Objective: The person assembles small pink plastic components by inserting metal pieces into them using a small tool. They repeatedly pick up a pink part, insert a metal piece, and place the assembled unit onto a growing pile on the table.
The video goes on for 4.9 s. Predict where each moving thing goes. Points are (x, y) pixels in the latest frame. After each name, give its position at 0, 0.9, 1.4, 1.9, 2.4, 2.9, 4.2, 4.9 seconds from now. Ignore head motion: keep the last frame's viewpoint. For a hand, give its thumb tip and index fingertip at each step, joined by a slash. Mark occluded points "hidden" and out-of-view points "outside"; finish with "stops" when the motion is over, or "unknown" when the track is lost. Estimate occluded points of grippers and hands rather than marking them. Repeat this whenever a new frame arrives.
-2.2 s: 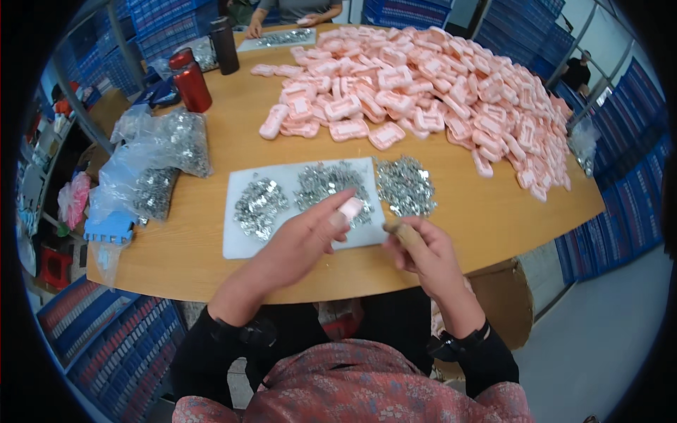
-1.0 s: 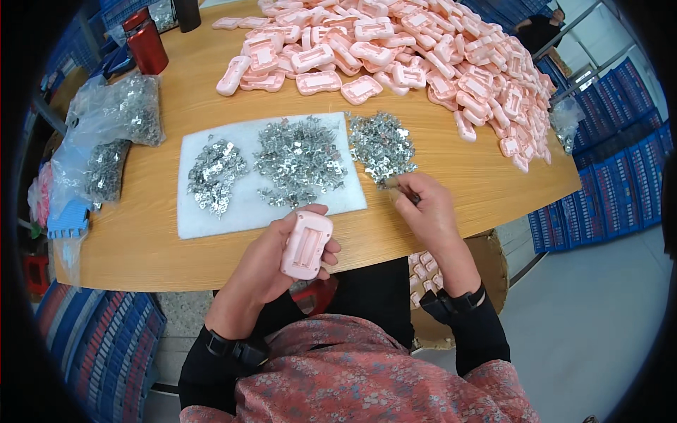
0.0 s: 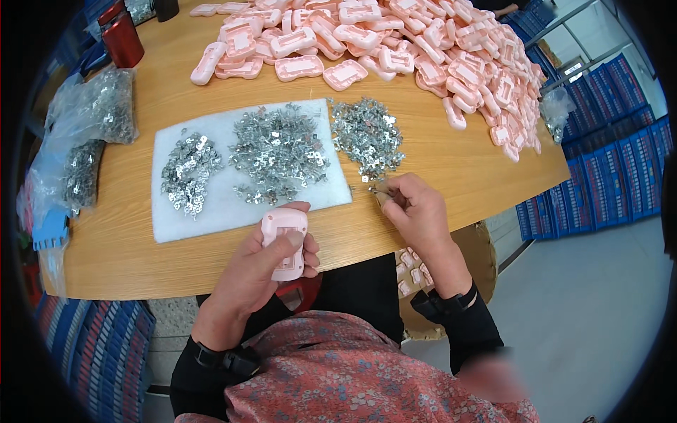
pink plastic shell: (285, 243) (317, 222) (320, 243) (326, 247) (330, 251) (329, 251) (274, 233) (320, 227)
small screwdriver: (389, 194) (382, 199) (353, 217) (350, 220) (353, 218) (362, 203) (337, 237) (379, 231)
left hand: (299, 234)/(305, 209) (337, 215)/(337, 193) (305, 205)/(340, 229) (314, 209)/(345, 237) (322, 214)/(345, 243) (317, 213)/(345, 238) (272, 204)/(304, 198) (294, 240)/(290, 192)
right hand: (385, 202)/(388, 190) (358, 222)/(355, 215) (348, 233)/(349, 218) (350, 232)/(350, 221) (353, 234)/(354, 226) (352, 226)/(354, 220) (328, 241)/(314, 210) (347, 244)/(338, 220)

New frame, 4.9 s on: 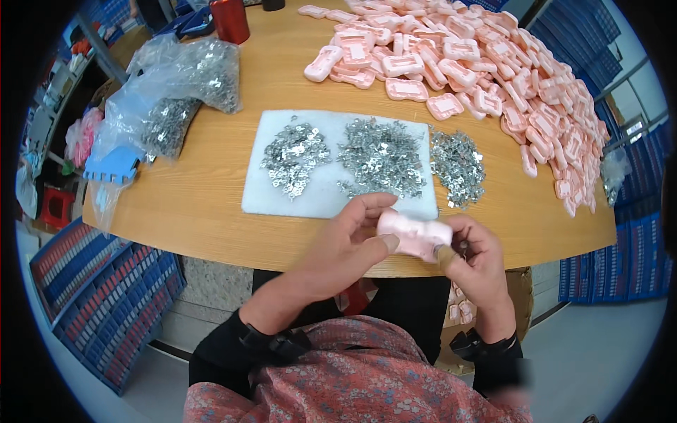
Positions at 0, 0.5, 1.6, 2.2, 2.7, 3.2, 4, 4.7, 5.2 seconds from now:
pink plastic shell: (414, 234) (316, 263) (300, 201) (327, 231) (334, 230) (337, 230) (331, 223) (326, 218) (320, 210)
small screwdriver: (461, 247) (353, 179) (362, 194) (346, 204) (351, 209) (349, 212) (342, 210) (337, 208) hidden
left hand: (390, 239)/(392, 198) (320, 248)/(347, 232) (322, 201)/(315, 164) (304, 195)/(345, 196) (311, 195)/(354, 201) (319, 194)/(356, 196) (305, 188)/(349, 187) (306, 185)/(334, 179) (310, 183)/(333, 173)
right hand: (432, 253)/(429, 232) (350, 186)/(343, 174) (353, 209)/(354, 197) (346, 216)/(338, 200) (359, 218)/(349, 202) (351, 217)/(349, 206) (369, 201)/(369, 183) (347, 228)/(342, 180) (365, 213)/(352, 182)

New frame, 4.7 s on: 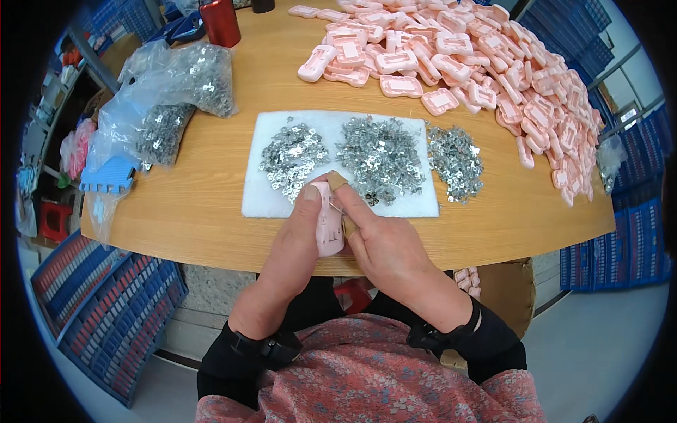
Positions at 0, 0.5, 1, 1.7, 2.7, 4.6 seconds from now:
pink plastic shell: (327, 219) (320, 211) (310, 203) (333, 227) (342, 235) (311, 265)
small screwdriver: (337, 208) hidden hidden (384, 213) hidden (394, 188)
left hand: (306, 187)/(333, 179) (309, 184)/(332, 174) (326, 196)/(319, 167) (350, 224)/(355, 191) (320, 198)/(355, 199) (307, 245)/(331, 222)
right hand: (348, 228)/(341, 180) (366, 212)/(351, 182) (363, 223)/(346, 191) (374, 231)/(369, 215) (367, 231)/(356, 207) (380, 210)/(374, 196)

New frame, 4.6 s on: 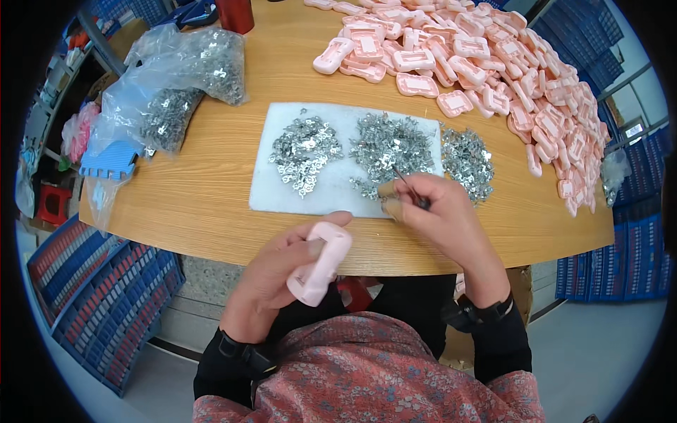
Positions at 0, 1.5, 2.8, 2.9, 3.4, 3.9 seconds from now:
pink plastic shell: (319, 263) (295, 231) (296, 230) stops
small screwdriver: (409, 188) (416, 171) (432, 212) (449, 209) (449, 191) (449, 186)
left hand: (318, 243)/(342, 219) (300, 220)/(317, 197) (301, 219)/(314, 198) (300, 219)/(315, 197) (298, 214)/(309, 195) (297, 211)/(313, 191)
right hand: (393, 210)/(388, 195) (405, 179)/(400, 165) (429, 215)/(430, 204) (437, 212)/(437, 199) (446, 196)/(445, 181) (444, 198)/(444, 181)

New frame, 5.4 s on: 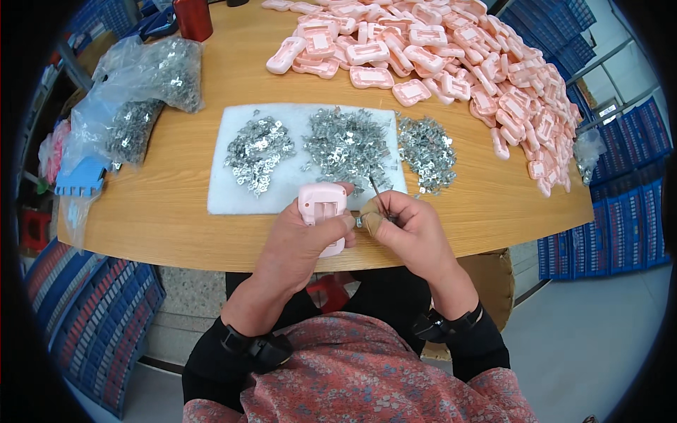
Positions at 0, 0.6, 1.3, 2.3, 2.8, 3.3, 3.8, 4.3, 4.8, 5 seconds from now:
pink plastic shell: (324, 217) (329, 232) (338, 241) (318, 239) (314, 251) (401, 278) hidden hidden hidden hidden
small screwdriver: (381, 201) (372, 208) (363, 213) (388, 198) (381, 208) (448, 241) (492, 291) (483, 275) (491, 273) (490, 251)
left hand: (348, 219)/(347, 191) (308, 194)/(349, 202) (323, 205)/(358, 221) (321, 219)/(343, 211) (314, 226)/(346, 231) (397, 259)/(407, 240) (275, 222)/(280, 204) (284, 219)/(283, 203) stops
right hand: (370, 225)/(363, 216) (357, 222)/(353, 207) (354, 222)/(356, 208) (362, 216)/(356, 208) (358, 229)/(350, 217) (435, 259)/(422, 253) (485, 289)/(481, 294) (475, 275)/(470, 281) (486, 269)/(479, 274) (477, 259)/(469, 262)

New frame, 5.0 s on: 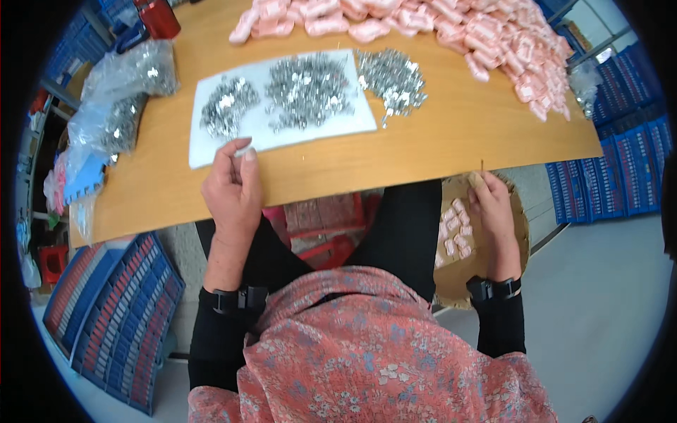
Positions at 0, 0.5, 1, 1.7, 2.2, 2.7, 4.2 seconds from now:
small screwdriver: (482, 171) (413, 229) hidden hidden hidden hidden (392, 150)
left hand: (249, 155)/(245, 144) (180, 272)/(194, 283) (258, 304)/(261, 310) (247, 291)/(246, 291) (246, 308)/(249, 308) (245, 303)/(250, 305) (243, 314)/(248, 316)
right hand: (469, 181)/(461, 186) (412, 236)/(410, 239) (415, 222)/(411, 229) (422, 246)/(417, 257) (428, 252)/(414, 248) (408, 243)/(393, 238) (381, 161)/(365, 163)

